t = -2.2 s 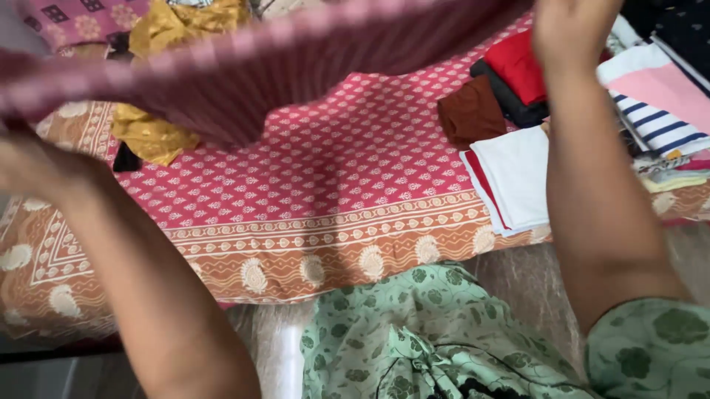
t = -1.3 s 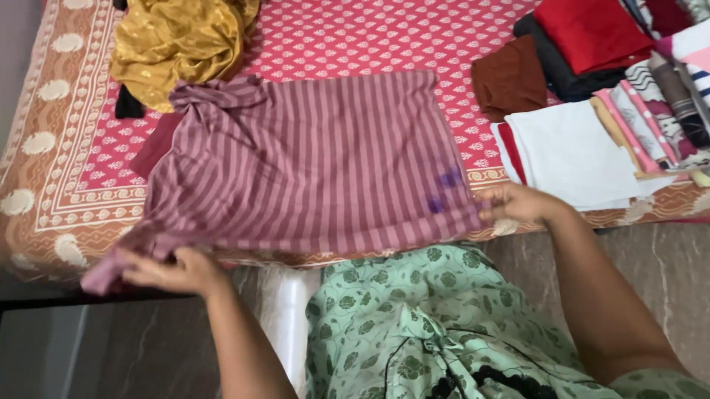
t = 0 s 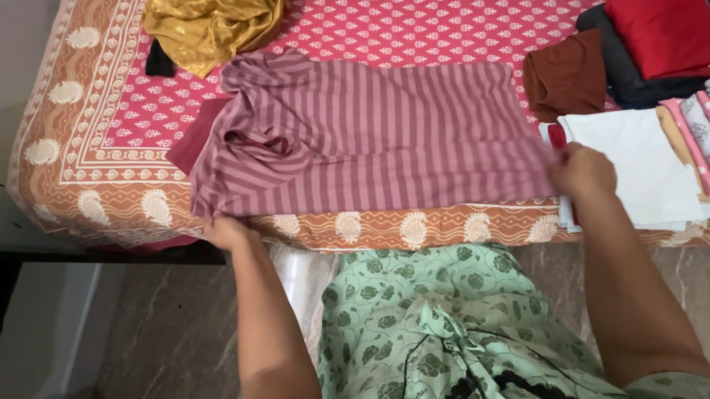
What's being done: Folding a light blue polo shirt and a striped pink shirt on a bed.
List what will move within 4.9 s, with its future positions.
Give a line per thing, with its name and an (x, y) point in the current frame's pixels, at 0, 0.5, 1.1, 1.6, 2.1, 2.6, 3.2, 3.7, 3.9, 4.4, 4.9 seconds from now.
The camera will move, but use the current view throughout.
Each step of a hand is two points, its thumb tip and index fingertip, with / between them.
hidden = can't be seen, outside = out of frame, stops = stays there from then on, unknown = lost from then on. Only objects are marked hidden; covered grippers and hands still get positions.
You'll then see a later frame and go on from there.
pink striped polo shirt: (361, 137) (375, 138) (367, 142) (353, 145) (355, 143) (355, 148) (360, 148) (371, 144) stops
left hand: (217, 211)/(210, 208) (205, 185)/(203, 188) (196, 207)/(198, 213) (194, 213)/(171, 228) (331, 167)/(329, 160) (320, 158)/(322, 152) (308, 195)/(296, 179) (226, 203)/(211, 197) (225, 206)/(207, 204) (210, 211)/(206, 187) (217, 205)/(229, 191)
right hand: (550, 166)/(566, 155) (484, 167)/(493, 146) (502, 179)/(515, 157) (472, 192)/(492, 158) (483, 152)/(475, 140) (486, 153)/(487, 141) (458, 172)/(480, 142) (289, 168)/(289, 164) (272, 171)/(268, 156) (281, 132)/(283, 128) (289, 160)/(254, 144)

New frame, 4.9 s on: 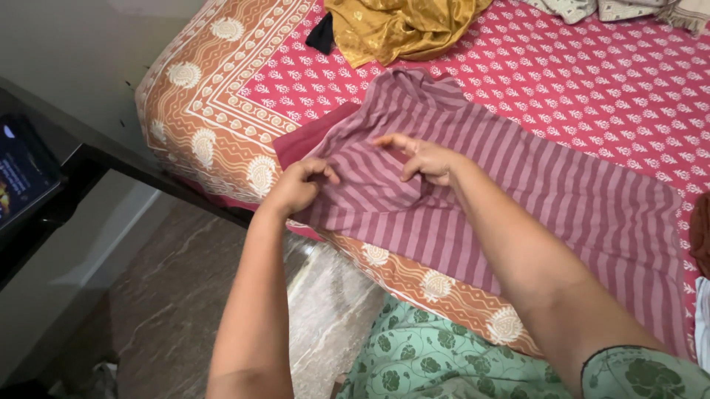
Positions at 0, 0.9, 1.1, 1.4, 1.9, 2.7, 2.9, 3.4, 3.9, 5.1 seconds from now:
pink striped polo shirt: (494, 204) (491, 202) (496, 203) (500, 207) (498, 209) (520, 216) (527, 213) (536, 215) (524, 209) (538, 197)
left hand: (317, 186)/(334, 179) (346, 185)/(336, 177) (339, 199)/(329, 162) (325, 195)/(331, 174) (310, 205)/(328, 180) (378, 199)/(365, 169) (363, 183)/(357, 164) (345, 164)/(343, 157) (356, 149)/(361, 137) (324, 180)/(321, 178)
right hand: (405, 177)/(379, 145) (385, 225)/(376, 218) (399, 217)/(400, 208) (364, 219)/(384, 201) (393, 244)/(390, 230) (553, 283)/(596, 267) (581, 289)/(618, 276) (630, 280)/(638, 272) (642, 285)/(659, 279) (402, 166)/(402, 150)

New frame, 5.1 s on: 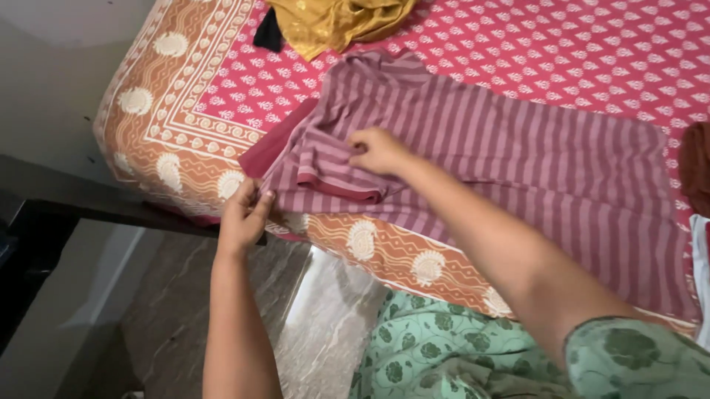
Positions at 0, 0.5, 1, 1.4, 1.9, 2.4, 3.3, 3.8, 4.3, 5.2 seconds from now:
pink striped polo shirt: (466, 177) (460, 176) (472, 187) (497, 190) (497, 190) (468, 177) (503, 195) (491, 213) (471, 219) (475, 221)
left hand: (271, 194)/(268, 192) (277, 176)/(270, 171) (285, 184)/(269, 166) (381, 230)/(372, 201) (329, 179)/(314, 180) (356, 77)/(342, 62) (320, 147)/(324, 141) (324, 174)/(317, 165) (303, 187)/(295, 175) (343, 231)/(350, 226)
right hand: (351, 162)/(349, 145) (359, 152)/(359, 138) (430, 281)/(430, 248) (532, 257)/(568, 229) (577, 250)/(595, 244) (613, 146)/(615, 123) (663, 227)/(663, 220) (647, 255)/(645, 247) (641, 260)/(632, 248) (494, 239)/(493, 230)

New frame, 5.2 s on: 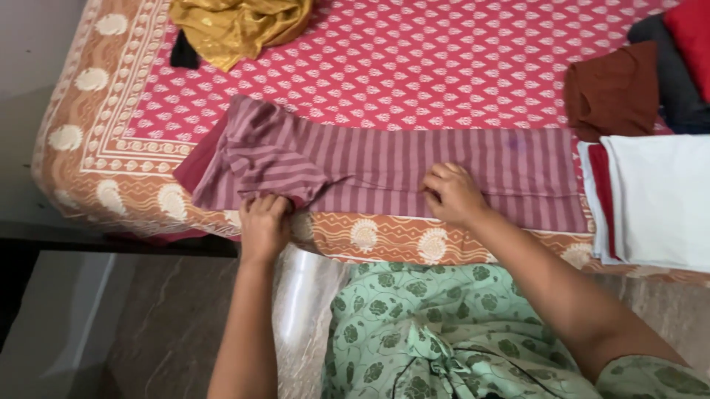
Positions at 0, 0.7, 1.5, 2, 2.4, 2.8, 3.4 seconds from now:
pink striped polo shirt: (383, 172) (404, 175) (403, 174) (400, 180) (385, 170) (385, 170) (375, 162)
left hand: (282, 213)/(287, 207) (265, 191)/(265, 171) (263, 151)/(255, 131) (295, 161)/(263, 139) (357, 185)/(361, 167) (355, 186)/(357, 163) (355, 185)/(356, 162)
right hand: (422, 194)/(420, 187) (326, 182)/(324, 176) (337, 175)/(332, 145) (411, 203)/(423, 169) (533, 201)/(532, 187) (540, 192)/(538, 189) (545, 168)/(562, 163)

